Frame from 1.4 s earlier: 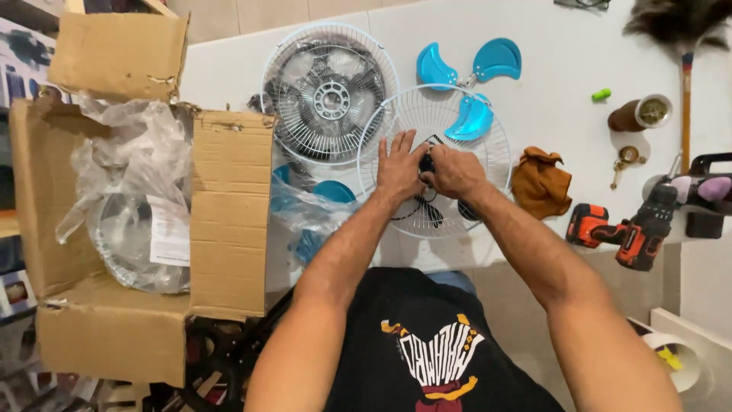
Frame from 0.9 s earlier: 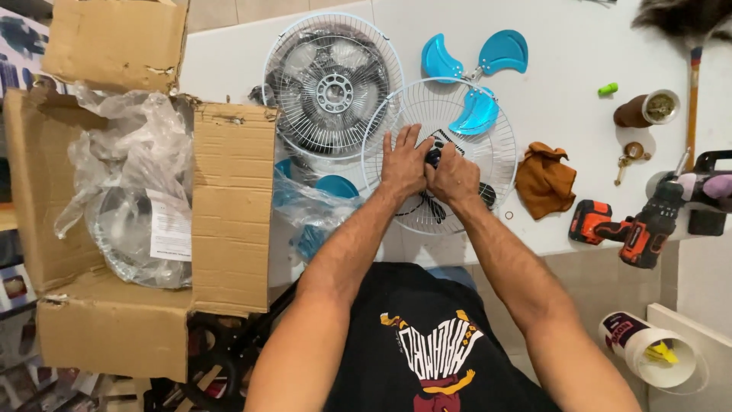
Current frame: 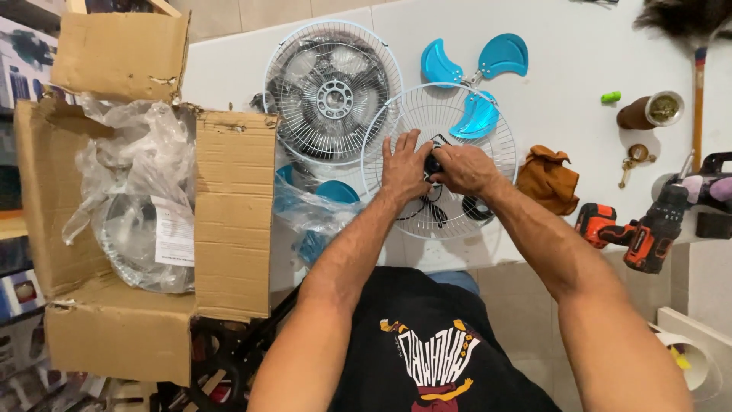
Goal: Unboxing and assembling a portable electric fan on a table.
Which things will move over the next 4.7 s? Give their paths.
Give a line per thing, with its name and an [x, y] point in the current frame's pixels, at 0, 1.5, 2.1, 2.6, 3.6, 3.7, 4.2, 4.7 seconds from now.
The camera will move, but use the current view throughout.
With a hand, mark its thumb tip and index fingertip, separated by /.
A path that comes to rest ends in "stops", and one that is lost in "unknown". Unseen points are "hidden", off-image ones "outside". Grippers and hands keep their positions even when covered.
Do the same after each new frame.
left hand: [432, 192]/[431, 145] [426, 183]/[431, 145] [424, 178]/[431, 145] [421, 177]/[430, 145] [425, 171]/[431, 145] [426, 171]/[431, 144] [434, 193]/[432, 146] [433, 183]/[430, 160]
right hand: [429, 178]/[436, 157] [423, 173]/[437, 154] [423, 172]/[440, 156] [422, 169]/[442, 159] [423, 171]/[444, 163] [423, 170]/[445, 163] [473, 180]/[496, 162] [496, 207]/[495, 213]

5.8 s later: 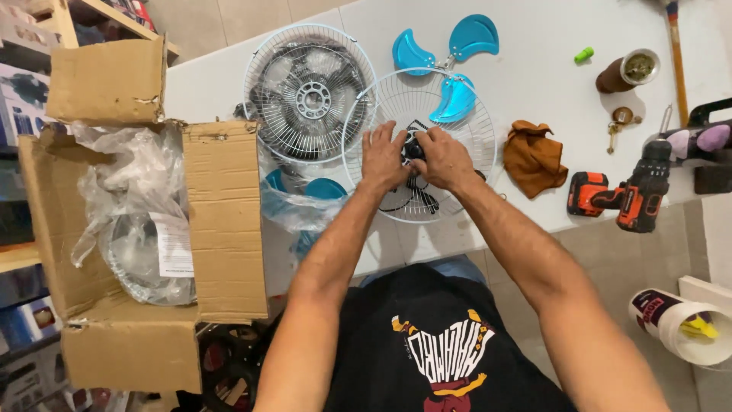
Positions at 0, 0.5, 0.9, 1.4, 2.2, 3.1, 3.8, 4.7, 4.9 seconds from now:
blue three-blade fan propeller: [446, 64] [446, 64] [446, 64] [446, 64] [446, 64] [482, 39] [408, 167] [416, 145] [408, 158]
left hand: [412, 167]/[406, 133] [406, 159]/[403, 138] [407, 158]/[403, 138] [420, 168]/[409, 128] [430, 272]/[424, 258] [415, 227]/[403, 208] [409, 173]/[407, 160] [414, 166]/[426, 147] [418, 160]/[431, 156]
right hand: [413, 162]/[418, 136] [404, 156]/[423, 142] [405, 155]/[425, 143] [543, 127]/[549, 118] [496, 99]/[495, 98] [524, 76]/[521, 67] [445, 203]/[447, 190] [432, 184]/[415, 184] [423, 191]/[397, 210]

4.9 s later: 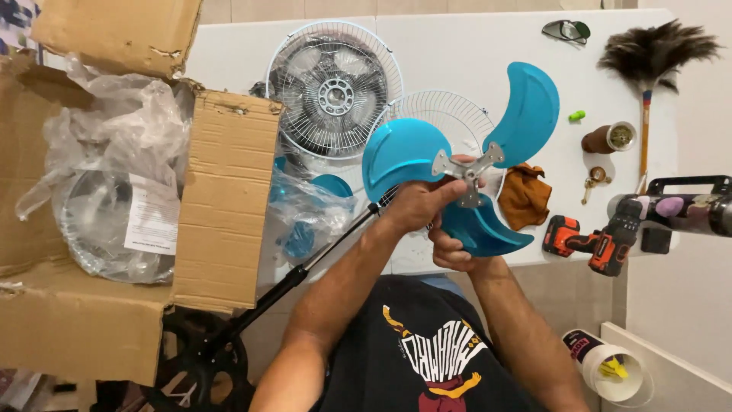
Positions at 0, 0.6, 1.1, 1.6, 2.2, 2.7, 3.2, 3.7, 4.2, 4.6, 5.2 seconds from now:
blue three-blade fan propeller: [469, 173] [484, 204] [470, 209] [480, 224] [481, 226] [482, 228] [483, 231] stops
left hand: [465, 177]/[472, 176] [489, 210]/[502, 192] [481, 229]/[482, 195] [483, 233]/[485, 195] [484, 237]/[491, 206] [491, 237]/[496, 207] [493, 236]/[503, 215] [491, 239]/[499, 217] [492, 236]/[500, 217] [495, 238]/[504, 222] [488, 238]/[498, 215]
right hand: [461, 207]/[436, 220] [454, 215]/[436, 219] [547, 195]/[544, 191] [488, 222]/[490, 220] [488, 223]/[488, 222] [490, 222]/[489, 223] [488, 223]/[494, 226] [494, 223]/[495, 227] stops

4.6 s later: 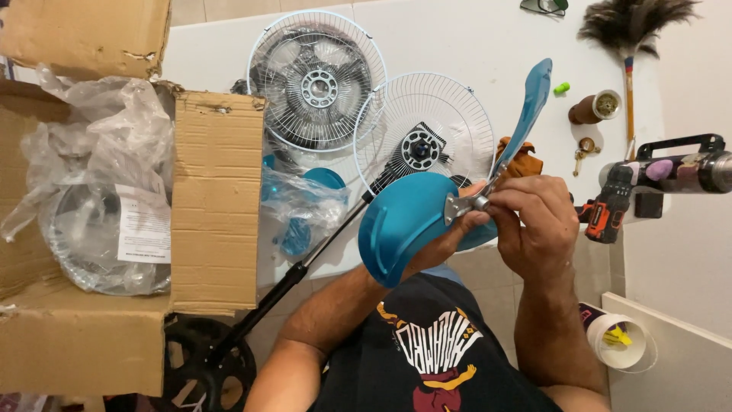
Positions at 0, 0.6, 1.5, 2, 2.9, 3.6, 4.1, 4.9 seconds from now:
blue three-blade fan propeller: [478, 203] [480, 202] [470, 201] [492, 212] [430, 146] stops
left hand: [488, 209]/[496, 193] [481, 211]/[489, 187] [483, 217]/[487, 191] [491, 214]/[485, 228] [420, 226]/[419, 210] [409, 220]/[407, 204] [407, 222]/[406, 206] [415, 227]/[413, 209]
right hand: [487, 195]/[487, 199] [488, 196]/[488, 200] [497, 217]/[504, 199] [483, 223]/[493, 182] [429, 155]/[430, 136] [428, 154]/[432, 137] [427, 155]/[426, 140] [427, 151]/[426, 140]

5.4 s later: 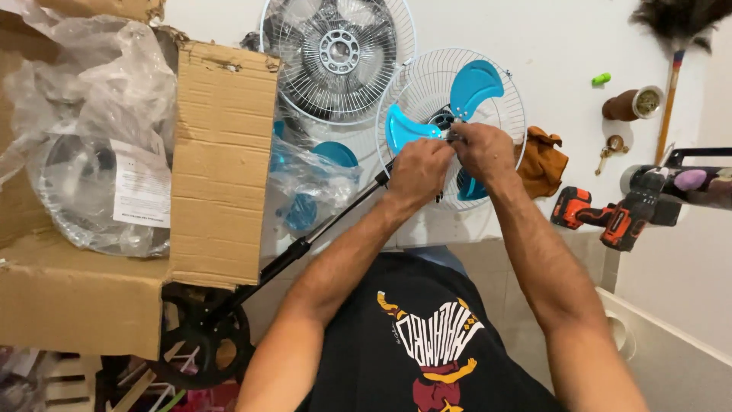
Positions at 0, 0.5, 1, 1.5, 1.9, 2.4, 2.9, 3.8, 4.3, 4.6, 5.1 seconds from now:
blue three-blade fan propeller: [451, 135] [453, 134] [454, 136] [456, 134] [455, 131] [507, 142] [514, 143] [589, 174] [594, 176] [599, 182] [593, 178]
left hand: [448, 159]/[449, 158] [447, 134]/[441, 136] [453, 132]/[442, 136] [448, 141]/[448, 144] [436, 193]/[441, 165] [452, 144]/[450, 138] [456, 138]/[447, 139] [433, 142]/[419, 145] [432, 141]/[420, 146] [438, 139]/[425, 144] [423, 135]/[411, 138]
right hand: [455, 142]/[452, 129] [457, 138]/[456, 142] [454, 141]/[451, 141] [452, 148]/[455, 128] [455, 140]/[453, 121] [499, 149]/[502, 130] [505, 151]/[509, 132] [581, 178]/[588, 157] [587, 181]/[593, 160] [592, 185]/[598, 166] [585, 182]/[595, 161]

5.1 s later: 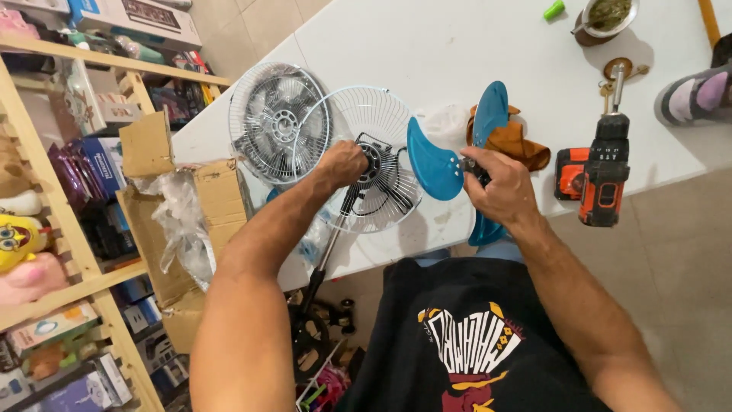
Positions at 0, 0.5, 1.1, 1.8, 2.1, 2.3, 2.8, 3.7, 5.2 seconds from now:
blue three-blade fan propeller: [470, 166] [464, 160] [464, 168] [464, 175] [445, 181] [414, 173] [359, 166] stops
white wire rear fan grille: [361, 159] [361, 159] [361, 159] [361, 159] [361, 159] [361, 159] [344, 175] [346, 169] [326, 191]
left hand: [351, 165]/[347, 170] [358, 169]/[353, 173] [361, 169]/[359, 162] [363, 168]/[358, 165] [366, 166]/[364, 164] [365, 166]/[365, 162] [362, 220]/[358, 209] [377, 225]/[370, 214] [359, 238]/[344, 232]
right hand: [467, 172]/[460, 150] [462, 167]/[455, 143] [461, 174]/[454, 154] [464, 181]/[455, 161] [438, 185]/[429, 166] [402, 187]/[403, 171] [362, 178]/[355, 154] [369, 167]/[361, 151] [368, 166]/[368, 161]

